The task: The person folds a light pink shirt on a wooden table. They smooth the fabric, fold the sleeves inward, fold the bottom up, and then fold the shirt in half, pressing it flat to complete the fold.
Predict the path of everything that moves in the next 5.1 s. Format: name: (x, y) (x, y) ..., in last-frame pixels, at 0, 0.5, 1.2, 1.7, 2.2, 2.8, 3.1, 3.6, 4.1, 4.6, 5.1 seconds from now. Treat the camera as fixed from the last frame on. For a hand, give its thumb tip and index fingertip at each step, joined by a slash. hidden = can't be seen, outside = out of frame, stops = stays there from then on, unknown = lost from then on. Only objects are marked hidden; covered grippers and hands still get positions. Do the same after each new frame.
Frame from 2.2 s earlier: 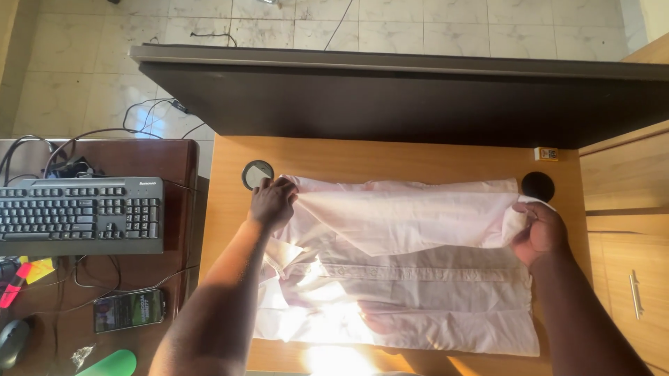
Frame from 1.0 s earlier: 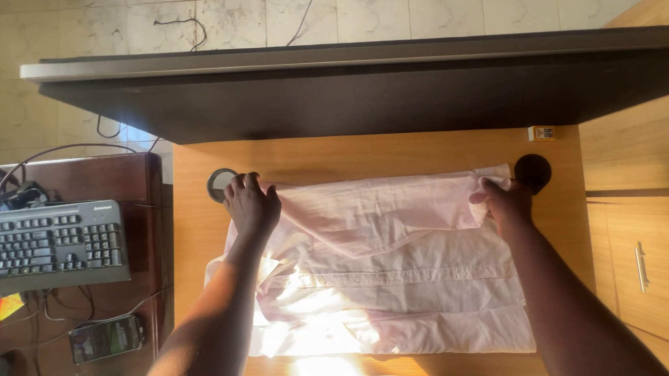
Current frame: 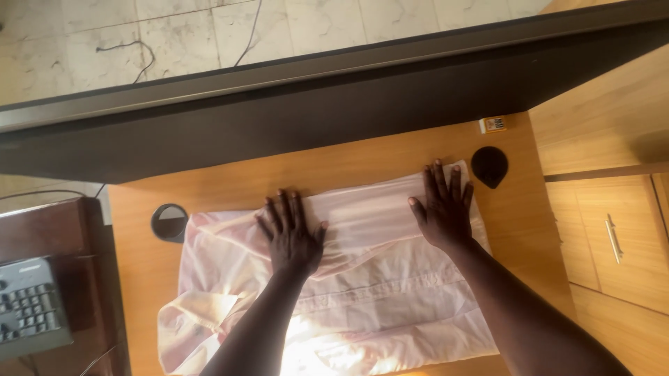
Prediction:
left hand: (327, 223)/(294, 193) (326, 221)/(293, 192) (306, 231)/(267, 202) (303, 230)/(271, 200) (295, 227)/(273, 198) (262, 216)/(223, 197) (230, 214)/(194, 198) (206, 223)/(207, 219) (200, 216)/(208, 216) (198, 215)/(206, 214) (196, 217)/(202, 235)
right hand: (412, 199)/(427, 168) (411, 199)/(426, 169) (414, 198)/(428, 168) (358, 210)/(371, 178) (300, 243)/(310, 206) (302, 248)/(310, 212) (301, 247)/(310, 211) (304, 250)/(312, 213) (296, 242)/(310, 204) (289, 203)/(293, 206) (278, 238)/(267, 209)

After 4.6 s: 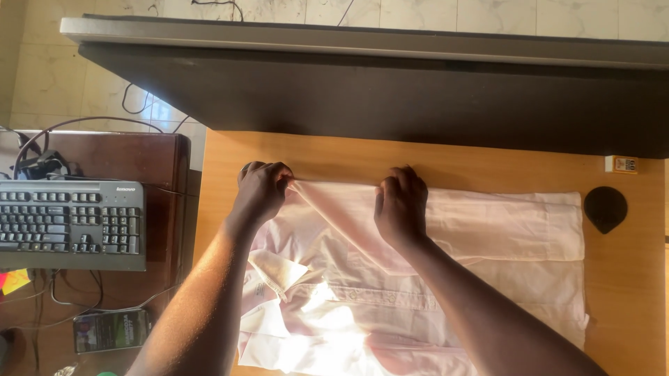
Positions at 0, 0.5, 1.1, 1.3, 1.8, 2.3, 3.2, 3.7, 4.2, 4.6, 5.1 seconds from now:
light pink shirt: (412, 284) (414, 280) (410, 279) (409, 278) (408, 278) (407, 279) (406, 276) (406, 275) (410, 276) (417, 270) (420, 270)
left hand: (286, 180)/(291, 180) (279, 181)/(279, 200) (277, 186)/(289, 179) (281, 181)/(287, 178) (287, 186)/(289, 179) (289, 173)/(278, 176) (346, 200)/(317, 166) (346, 197)/(317, 164) (419, 206)/(391, 167) (425, 204)/(394, 166) (426, 207)/(398, 166)
right hand: (377, 188)/(382, 192) (357, 221)/(355, 190) (351, 223)/(356, 189) (350, 222)/(355, 188) (350, 222)/(355, 188) (351, 221)/(355, 188) (359, 217)/(368, 181) (461, 205)/(488, 178) (466, 208)/(496, 182) (516, 204)/(557, 185) (519, 202)/(555, 183)

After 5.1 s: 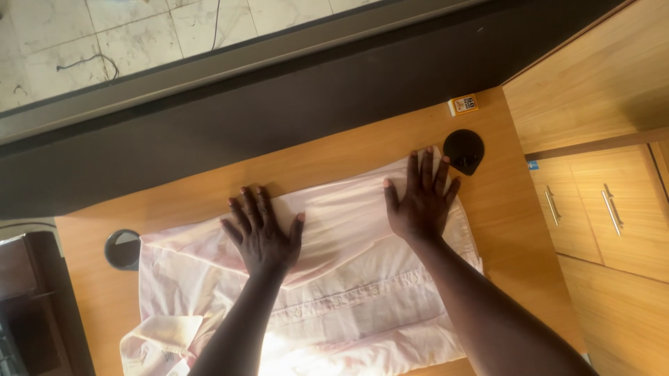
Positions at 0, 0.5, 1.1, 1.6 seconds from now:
light pink shirt: (308, 284) (309, 287) (328, 285) (318, 292)
left hand: (302, 218)/(260, 187) (235, 226)/(195, 198) (191, 232)/(188, 211) (172, 234)/(179, 226)
right hand: (387, 184)/(414, 154) (387, 185)/(414, 154) (397, 181)/(422, 150) (388, 186)/(383, 179)

